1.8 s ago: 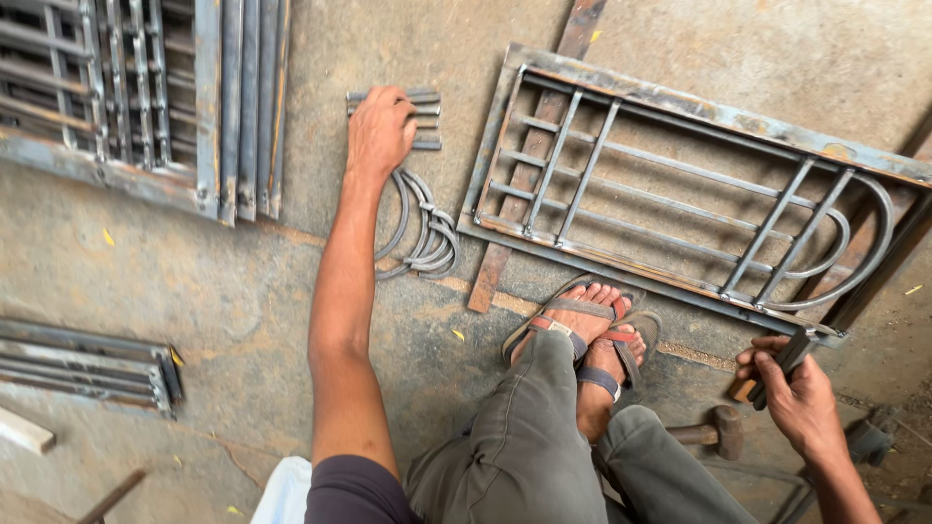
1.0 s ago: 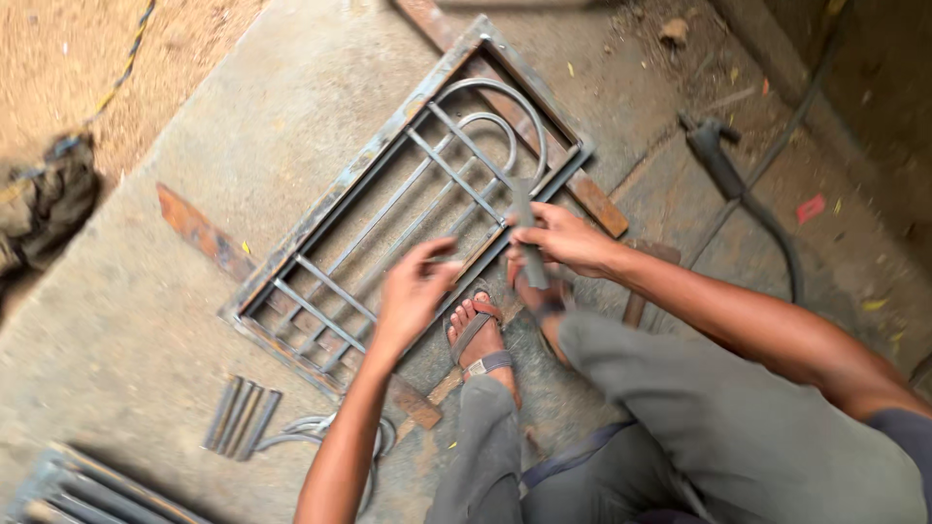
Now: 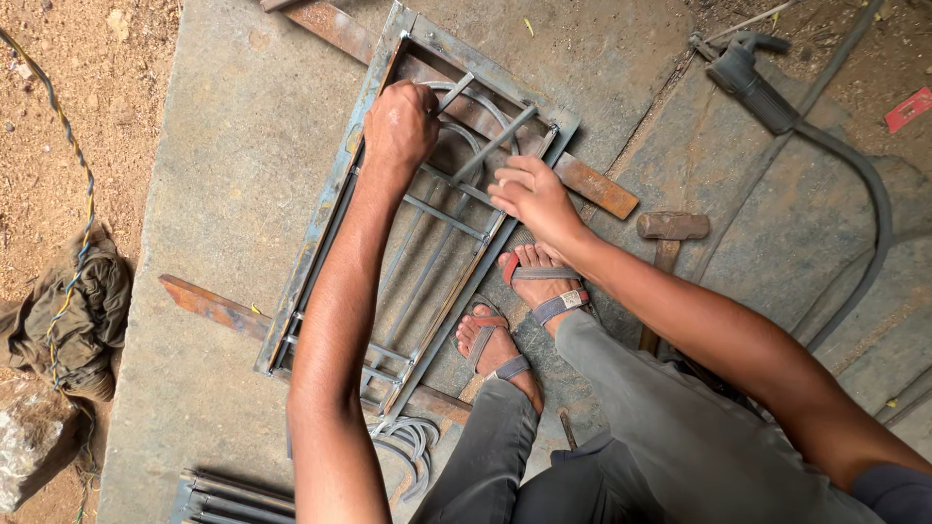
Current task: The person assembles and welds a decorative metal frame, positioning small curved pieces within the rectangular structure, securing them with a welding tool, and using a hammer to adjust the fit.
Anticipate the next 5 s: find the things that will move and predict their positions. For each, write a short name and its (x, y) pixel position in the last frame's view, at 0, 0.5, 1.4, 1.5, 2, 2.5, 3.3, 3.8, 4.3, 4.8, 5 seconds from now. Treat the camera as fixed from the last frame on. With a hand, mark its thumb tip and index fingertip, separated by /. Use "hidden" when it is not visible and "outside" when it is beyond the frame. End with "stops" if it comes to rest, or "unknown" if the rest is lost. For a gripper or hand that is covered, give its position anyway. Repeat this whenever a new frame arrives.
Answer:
straight square steel bar: (435, 111) (431, 110) (419, 95) stops
left hand: (427, 118)/(428, 113) (429, 113)/(430, 109) (422, 96)/(411, 86) (419, 97)/(408, 90) (421, 104)/(402, 90) (424, 102)/(404, 82) (420, 102)/(401, 79) (423, 104)/(403, 84) stops
right hand: (509, 183)/(515, 165) (499, 162)/(494, 155) (500, 165)/(495, 152) (498, 164)/(496, 152) (503, 164)/(499, 155) (503, 156)/(497, 151) (501, 158)/(494, 150) (497, 158)/(488, 150) stops

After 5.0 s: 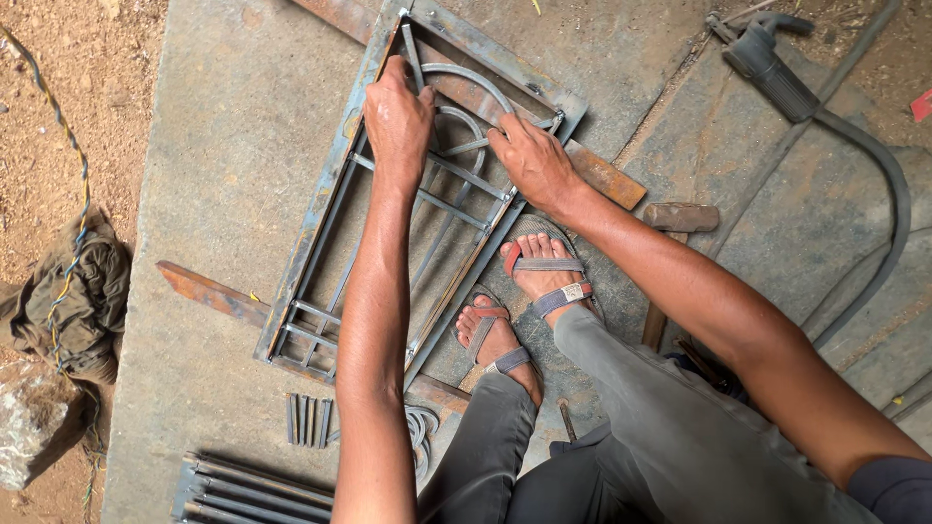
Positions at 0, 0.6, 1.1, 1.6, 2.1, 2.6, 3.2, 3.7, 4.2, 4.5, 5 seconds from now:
straight square steel bar: (421, 89) (421, 89) (421, 90) (423, 91) (424, 95) (426, 97) (439, 116) stops
straight square steel bar: (498, 138) (495, 138) (491, 140) (489, 142) (487, 143) (488, 142) (509, 156) (509, 156) (509, 156) (509, 156) (512, 149)
welding electrode holder: (769, 74) (769, 74) (769, 74) (769, 74) (769, 74) (769, 74) (769, 74) (778, 92) (787, 117) (742, 219) (741, 200)
left hand: (431, 92)/(408, 72) (434, 96)/(410, 94) (432, 100)/(413, 94) (433, 99)/(413, 97) (433, 100)/(413, 98) (437, 105)/(418, 95) (396, 104)/(376, 101) (512, 394)/(503, 381) (454, 230)/(447, 217) (542, 215)/(534, 196) (537, 190)/(527, 157)
right hand: (501, 148)/(498, 140) (503, 149)/(498, 138) (503, 150)/(494, 137) (503, 151)/(494, 140) (506, 149)/(497, 143) (505, 150)/(495, 140) (658, 158)/(663, 133) (783, 128)/(819, 95) (785, 157)/(831, 129) (750, 244)/(791, 227) (747, 229)/(791, 197)

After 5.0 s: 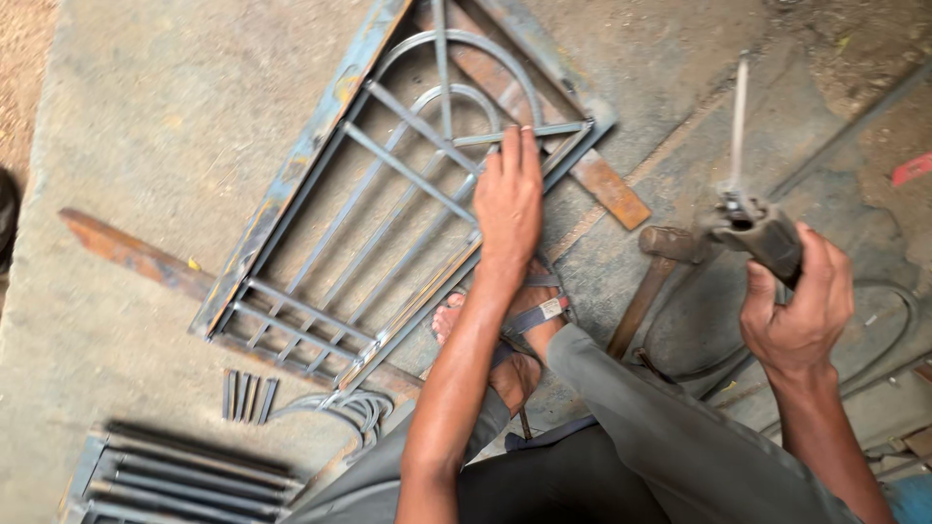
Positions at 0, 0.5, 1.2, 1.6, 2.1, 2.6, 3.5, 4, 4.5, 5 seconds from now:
straight square steel bar: (517, 134) (499, 141) (497, 140) (500, 140) (501, 143) (504, 144) (533, 133) (535, 121) (526, 127) (535, 127)
welding electrode holder: (766, 240) (761, 238) (766, 230) (773, 229) (770, 229) (766, 229) (730, 206) (684, 218) stops
right hand: (748, 255)/(802, 231) (741, 253)/(793, 225) (745, 248)/(794, 216) (755, 249)/(797, 221) (751, 252)/(794, 221) (748, 251)/(788, 218) (717, 240)/(755, 201) (628, 240)/(695, 210) (635, 230)/(689, 202) (639, 237)/(696, 203)

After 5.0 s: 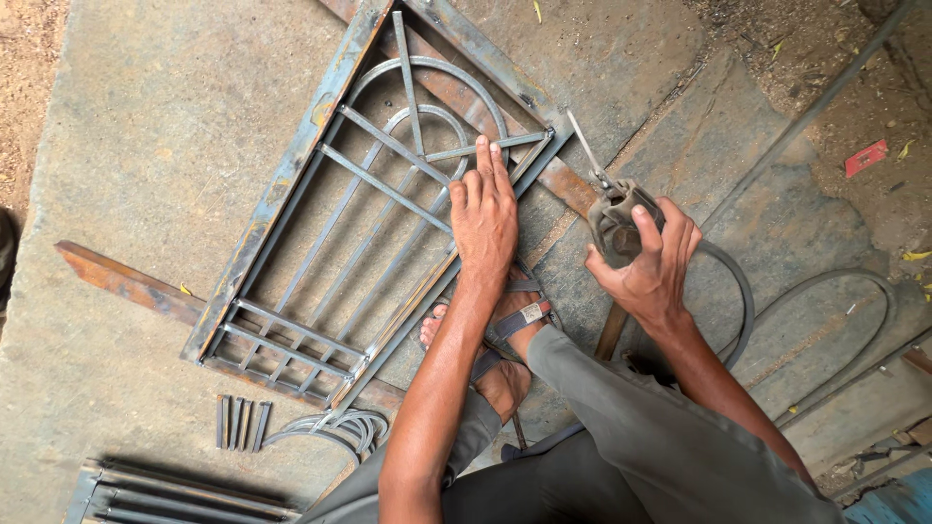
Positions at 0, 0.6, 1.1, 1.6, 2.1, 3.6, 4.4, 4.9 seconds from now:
straight square steel bar: (485, 147) (487, 147) (480, 149) (477, 148) (466, 151) stops
welding electrode holder: (623, 226) (621, 232) (634, 235) (623, 222) (609, 237) (565, 238) (565, 235) (563, 230)
left hand: (494, 188)/(486, 145) (495, 186)/(488, 144) (489, 191)/(482, 149) (489, 174)/(480, 142) (440, 148)/(451, 142) (436, 129)/(435, 126) (438, 149)/(443, 141) (442, 143)/(440, 133)
right hand: (596, 245)/(637, 209) (596, 251)/(632, 214) (597, 256)/(655, 220) (579, 263)/(649, 203) (582, 268)/(614, 235) (566, 280)/(547, 234) (562, 283)/(545, 231) (564, 284)/(546, 224)

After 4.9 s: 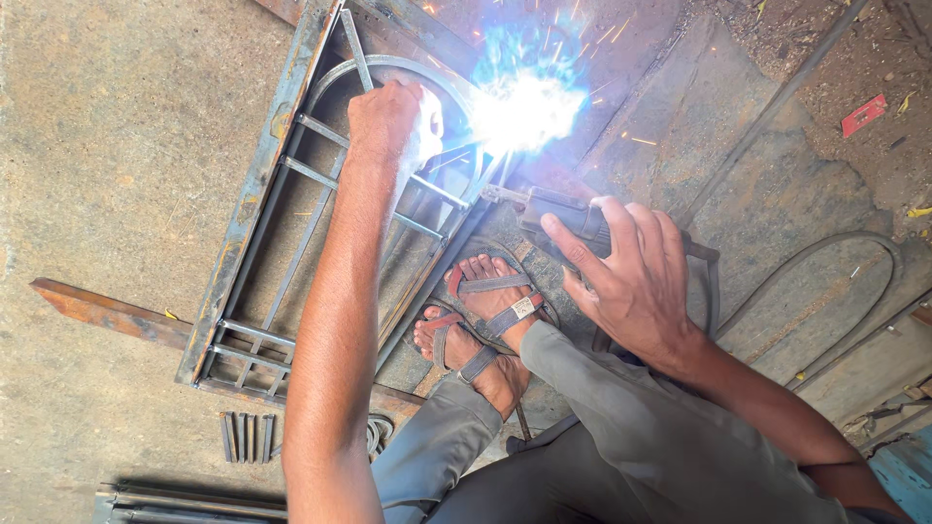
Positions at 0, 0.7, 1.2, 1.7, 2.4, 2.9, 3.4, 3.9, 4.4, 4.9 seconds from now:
straight square steel bar: (459, 143) (458, 140) (444, 146) (447, 140) (442, 144) (440, 152) (453, 147) (452, 150) (458, 149) (464, 147)
welding electrode holder: (566, 220) (562, 209) (602, 223) (556, 237) (511, 226) (482, 227) (482, 228) (478, 229) stops
left hand: (429, 132)/(426, 121) (428, 138)/(428, 121) (417, 114)/(409, 121) (413, 118)/(412, 107) (414, 149)/(414, 118) (419, 127)/(427, 110) (444, 133)/(448, 105) (441, 133)/(449, 108) (455, 123)/(458, 109) (462, 120)/(463, 110)
right hand: (572, 276)/(548, 217) (561, 275)/(542, 204) (588, 304)/(605, 209) (554, 316)/(560, 223) (511, 302)/(521, 210) (483, 284)/(492, 215) (481, 285)/(490, 220) (480, 283)/(486, 219) (478, 282)/(485, 214) (476, 282)/(481, 212)

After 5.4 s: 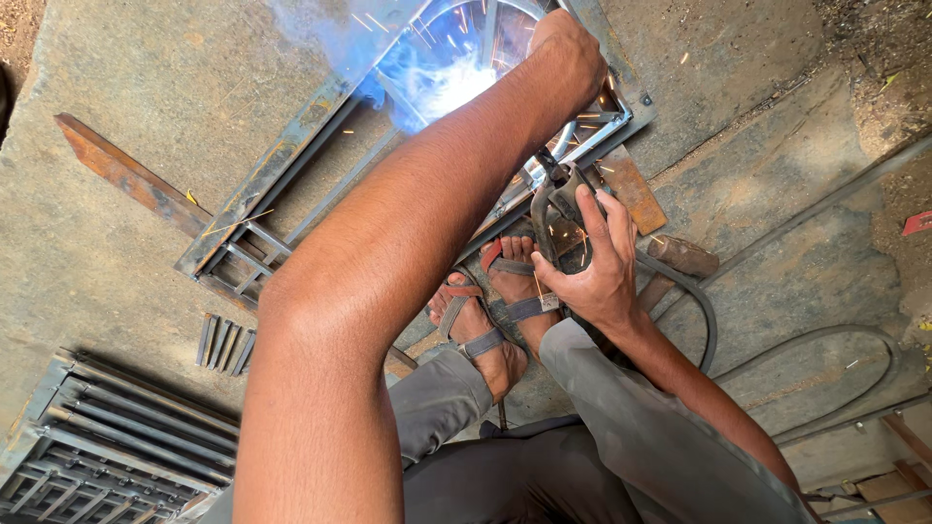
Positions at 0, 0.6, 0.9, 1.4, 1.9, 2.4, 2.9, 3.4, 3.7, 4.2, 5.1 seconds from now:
straight square steel bar: (578, 118) (548, 122) stops
welding electrode holder: (565, 199) (617, 251) (614, 249) (614, 243) (617, 243) (627, 244) (741, 226) (724, 220) (719, 218) (706, 207) (645, 207)
right hand: (542, 258)/(583, 189) (581, 302)/(637, 240) (579, 300)/(634, 235) (582, 294)/(639, 229) (582, 295)/(639, 231) (583, 290)/(651, 230) (649, 272)/(774, 226) (635, 268)/(763, 221) (630, 269)/(753, 218) (615, 266)/(737, 206) (594, 230)/(640, 199)

